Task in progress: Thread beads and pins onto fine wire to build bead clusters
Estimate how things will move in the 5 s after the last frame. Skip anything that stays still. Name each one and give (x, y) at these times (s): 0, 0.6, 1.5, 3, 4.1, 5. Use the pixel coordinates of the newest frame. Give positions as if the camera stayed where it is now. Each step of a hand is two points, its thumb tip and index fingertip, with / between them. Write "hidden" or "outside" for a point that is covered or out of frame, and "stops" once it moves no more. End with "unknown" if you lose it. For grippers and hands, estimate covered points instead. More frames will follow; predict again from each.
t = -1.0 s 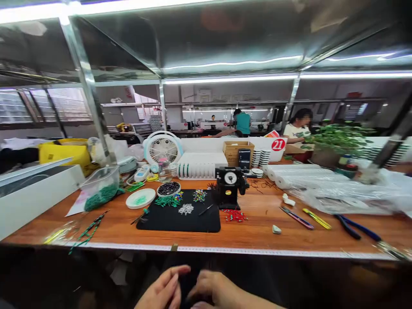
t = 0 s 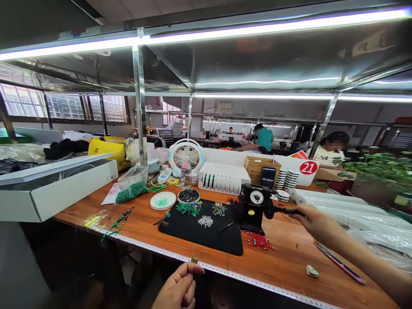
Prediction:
black crank handle of the winding machine: (292, 211) (280, 217) hidden (289, 196) stops
row of white spools on a spindle: (220, 183) (220, 182) hidden (208, 178) stops
left hand: (196, 269)/(203, 272) (191, 268)/(192, 276) (186, 292)/(192, 298) (205, 208)/(209, 205) (195, 213)/(193, 222) (132, 275)/(128, 292)
right hand: (291, 212)/(290, 213) (275, 219)/(276, 221) unknown

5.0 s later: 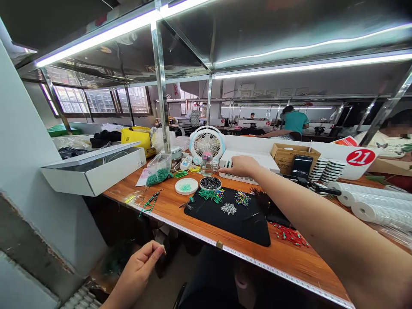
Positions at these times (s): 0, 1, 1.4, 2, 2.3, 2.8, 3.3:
left hand: (165, 248)/(163, 261) (232, 182)/(231, 184) (230, 183)/(229, 186) (234, 186)/(232, 188) (232, 190)/(231, 192) (231, 194)/(229, 193) (219, 243)/(219, 247)

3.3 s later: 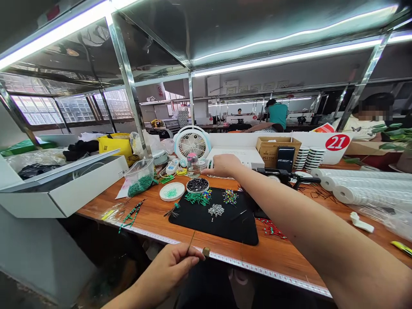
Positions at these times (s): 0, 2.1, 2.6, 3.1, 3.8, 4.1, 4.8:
fine wire with small beads: (192, 239) (223, 156) (215, 182) (206, 210) (213, 188) (212, 186) (216, 186)
right hand: (201, 172)/(216, 168) (223, 147)/(224, 154) (224, 172)/(233, 183) (207, 208)/(209, 215) (215, 187)/(215, 192) (215, 184)/(216, 188) (220, 187)/(219, 191)

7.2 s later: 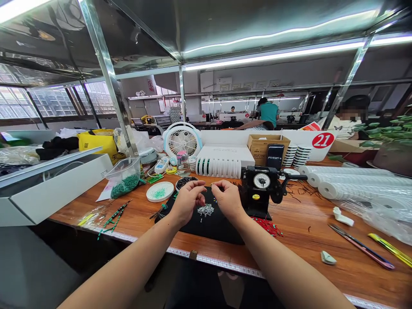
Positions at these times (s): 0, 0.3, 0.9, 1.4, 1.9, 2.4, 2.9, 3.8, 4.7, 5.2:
right hand: (214, 185)/(211, 187) (211, 186)/(208, 188) (212, 188)/(209, 189) (211, 187)/(208, 189) (208, 191)/(206, 190) (208, 189)/(207, 190) (209, 189)/(208, 188) (210, 190)/(207, 192) (207, 191)/(202, 190) (209, 190)/(206, 191)

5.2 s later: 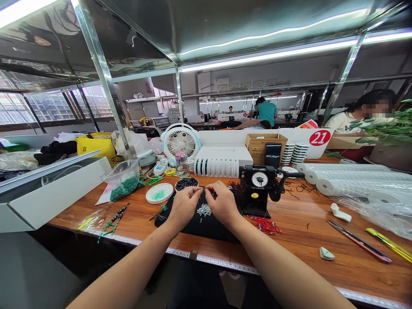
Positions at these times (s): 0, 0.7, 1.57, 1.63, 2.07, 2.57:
fine wire with small beads: (204, 188) (208, 188) (208, 187) (208, 187) (204, 200) (198, 197)
left hand: (202, 190)/(206, 189) (205, 190)/(208, 189) (203, 191)/(205, 194) (202, 190)/(204, 194) (197, 193)/(196, 198) (193, 199)/(192, 207)
right hand: (208, 190)/(205, 191) (213, 186)/(211, 187) (212, 182)/(213, 181) (212, 183)/(213, 183) (213, 206)/(216, 216) (204, 195)/(208, 194)

